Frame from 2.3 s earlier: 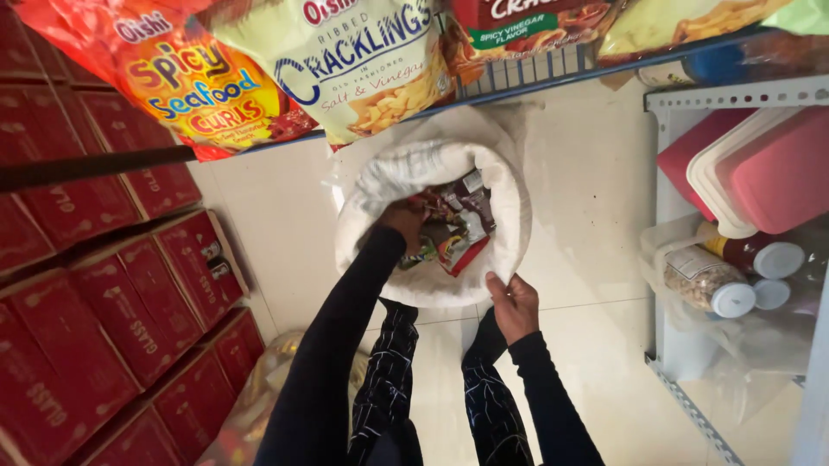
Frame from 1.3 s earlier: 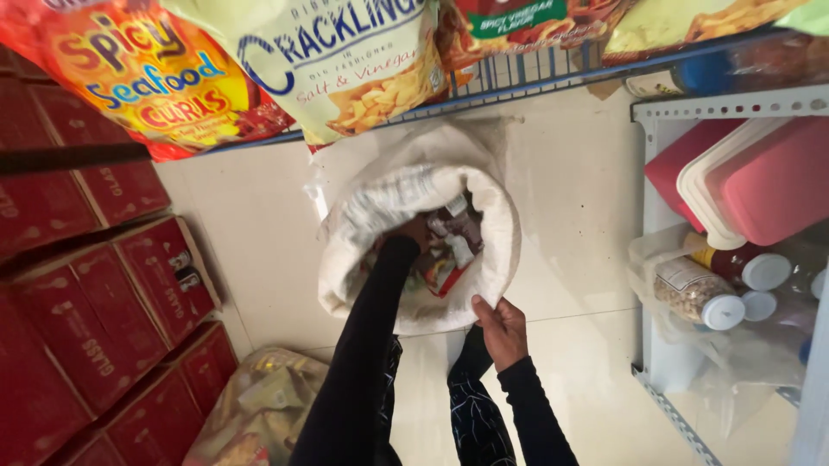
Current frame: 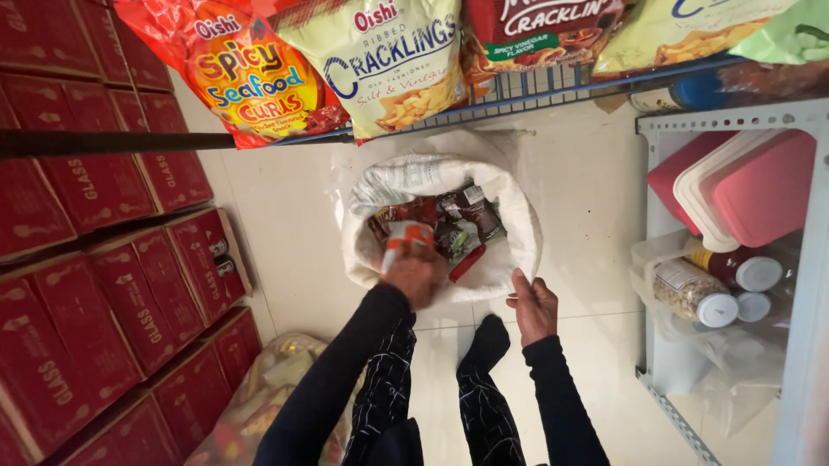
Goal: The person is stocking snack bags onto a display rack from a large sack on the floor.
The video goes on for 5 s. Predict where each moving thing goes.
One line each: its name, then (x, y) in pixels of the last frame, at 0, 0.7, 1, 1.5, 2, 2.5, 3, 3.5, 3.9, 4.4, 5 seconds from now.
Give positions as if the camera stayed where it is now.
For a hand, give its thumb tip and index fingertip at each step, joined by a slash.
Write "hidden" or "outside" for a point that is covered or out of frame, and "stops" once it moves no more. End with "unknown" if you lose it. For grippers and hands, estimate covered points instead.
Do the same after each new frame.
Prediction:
white woven sack: (443, 220) (448, 213) (458, 208) (435, 241) stops
orange Sakto corn chips bag: (407, 242) (432, 261) stops
left hand: (426, 269)/(431, 256) (490, 179)/(502, 159) (469, 187)/(486, 165) (420, 243)/(438, 211) (439, 225)/(434, 216) (439, 218)/(445, 186) (492, 175)/(493, 174) (446, 205)/(446, 197) (445, 229)/(453, 210) (472, 199)/(473, 185) (464, 184)/(466, 172)
right hand: (519, 272)/(514, 290) (505, 203)/(544, 170) (536, 178)/(547, 165) (504, 193)/(514, 188) (499, 198)/(507, 192) (496, 205)/(504, 195) (508, 204)/(514, 196) (512, 209)/(513, 200) (508, 213)/(509, 200) stops

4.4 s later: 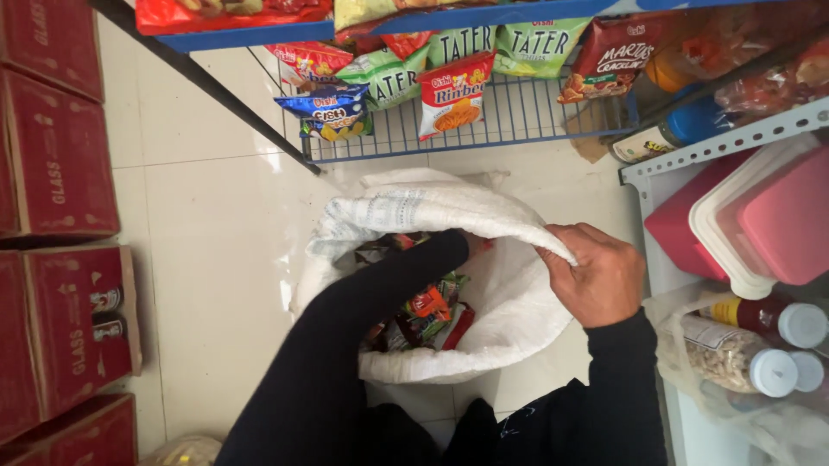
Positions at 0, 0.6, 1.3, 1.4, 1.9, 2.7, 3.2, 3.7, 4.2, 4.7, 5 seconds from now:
white woven sack: (434, 278) (444, 299) outside outside outside outside outside outside (417, 393) (463, 437) (463, 437)
green Boy Bawang cornick bag: hidden hidden hidden hidden hidden hidden hidden (375, 270) (346, 284) (368, 301) (397, 295)
left hand: (456, 250)/(455, 235) (445, 232)/(447, 218) (351, 308)/(340, 277) (320, 331)/(313, 302) (366, 292)/(365, 271) (368, 323)/(365, 302) (366, 338)/(390, 307) (359, 288)/(362, 263) (338, 281)/(324, 268) (356, 281)/(341, 268) (378, 279)/(385, 265)
right hand: (536, 245)/(540, 228) (533, 245)/(537, 226) (528, 258)/(530, 232) (533, 257)/(533, 231) (517, 276)/(517, 255) (507, 264)/(515, 248) (497, 284)/(498, 264) (493, 280)/(504, 261) (414, 456)/(376, 446) (407, 350)/(425, 334) (400, 337)/(410, 252)

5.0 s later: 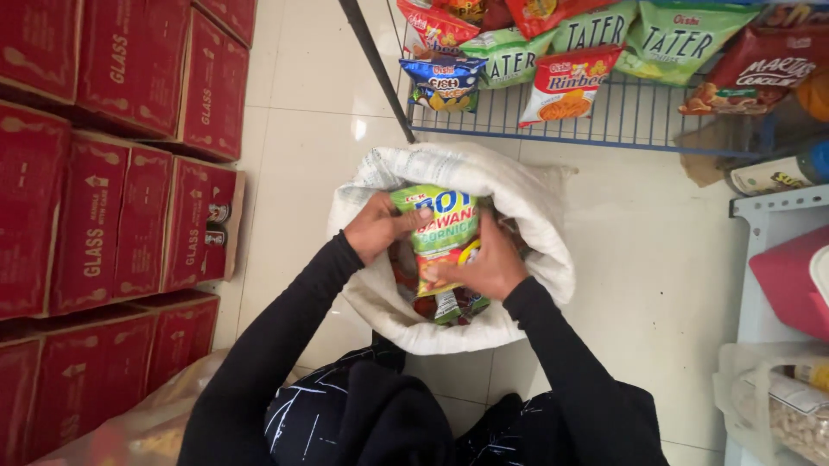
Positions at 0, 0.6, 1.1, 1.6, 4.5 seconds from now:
orange Sakto corn chips bag: (479, 248) (479, 248) (411, 239) (366, 200) hidden
green Boy Bawang cornick bag: (440, 236) (509, 210) (515, 209) (475, 209) hidden
left hand: (427, 216)/(437, 210) (419, 300)/(428, 285) (395, 251)/(415, 232) (347, 159)/(388, 139) unknown
right hand: (433, 270)/(461, 203) (527, 185)/(502, 187) (532, 201)/(514, 172) (477, 209)/(496, 182) unknown

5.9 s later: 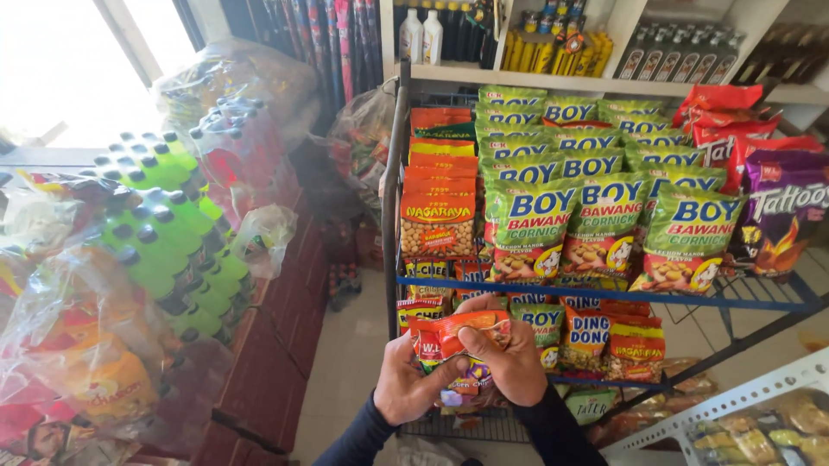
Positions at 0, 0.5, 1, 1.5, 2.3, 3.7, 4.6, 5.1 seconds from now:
orange Sakto corn chips bag: (461, 360) (337, 372) (313, 376) (308, 282) (339, 183) (383, 50) (402, 59) (405, 58)
left hand: (463, 367)/(460, 337) (338, 353)/(335, 332) (311, 352)/(297, 324) (306, 256)/(291, 228) (327, 155)/(323, 126) (377, 1)/outside (393, 11)/(371, 4) (398, 14)/(377, 10)
right hand: (465, 334)/(456, 334) (446, 292)/(458, 249) (436, 277)/(445, 238) (420, 210)/(428, 180) (417, 220)/(434, 188) (444, 154)/(441, 137) (424, 150)/(432, 159) (427, 144)/(441, 139)

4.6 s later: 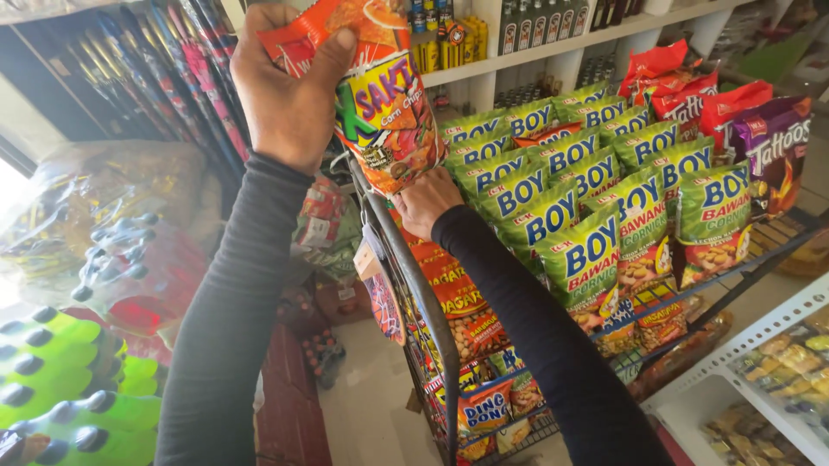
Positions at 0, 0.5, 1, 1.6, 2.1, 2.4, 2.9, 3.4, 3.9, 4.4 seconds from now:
orange Sakto corn chips bag: (378, 97) (374, 95) (373, 98) (381, 110) (386, 108) (394, 109) (404, 129) (407, 149) (417, 164) (404, 167)
left hand: (346, 32)/(306, 32) (346, 36)/(310, 40) (353, 53)/(320, 53) (363, 65)/(333, 64) (367, 69)/(337, 68) (376, 74)/(347, 69) (388, 98)/(368, 92) (408, 154)/(386, 111) (420, 162)/(403, 128) (383, 155)/(384, 142)
right hand: (399, 199)/(410, 205) (398, 191)/(408, 178) (397, 202)/(410, 173) (400, 205)/(426, 171) (425, 196)/(434, 185) (426, 208)/(425, 198) (422, 219)/(419, 214) (427, 224)/(418, 216) (421, 220)/(415, 218) (424, 217)/(418, 217)

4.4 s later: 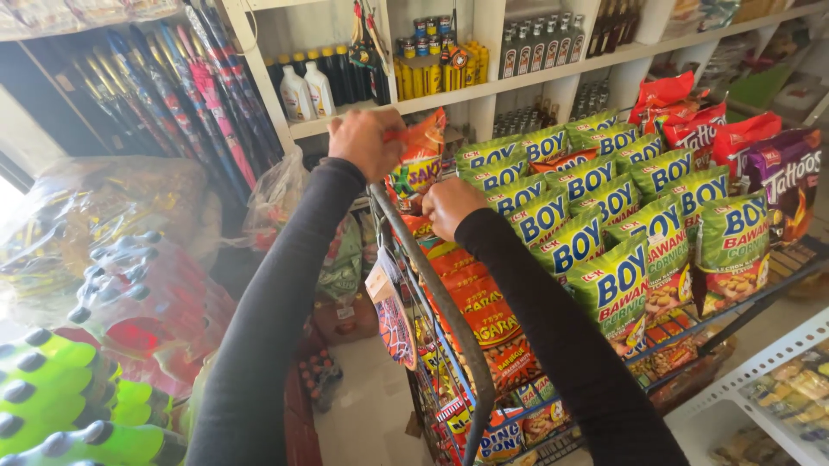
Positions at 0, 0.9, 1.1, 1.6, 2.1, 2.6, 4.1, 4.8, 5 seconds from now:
orange Sakto corn chips bag: (417, 162) (413, 141) (419, 147) (445, 176) (445, 176) (445, 176) (404, 166) (397, 158) (402, 158)
orange Nagaraya nuts bag: hidden (423, 181) (448, 171) (566, 357) (520, 353) (499, 349) (515, 365) stops
left hand: (399, 149)/(401, 134) (413, 157)/(404, 136) (414, 116)/(399, 92) (525, 315)/(496, 261) (520, 384)/(516, 357) (529, 403)/(527, 366) (396, 181)/(380, 149) (377, 159)/(374, 119) (398, 156)/(380, 108)
right hand: (435, 214)/(428, 214) (452, 155)/(446, 153) (485, 118)/(480, 114) (604, 289)/(590, 281) (544, 323)/(534, 314) (534, 342)/(519, 298) (415, 158)/(418, 132) (432, 134)/(431, 99) (444, 160)/(440, 122)

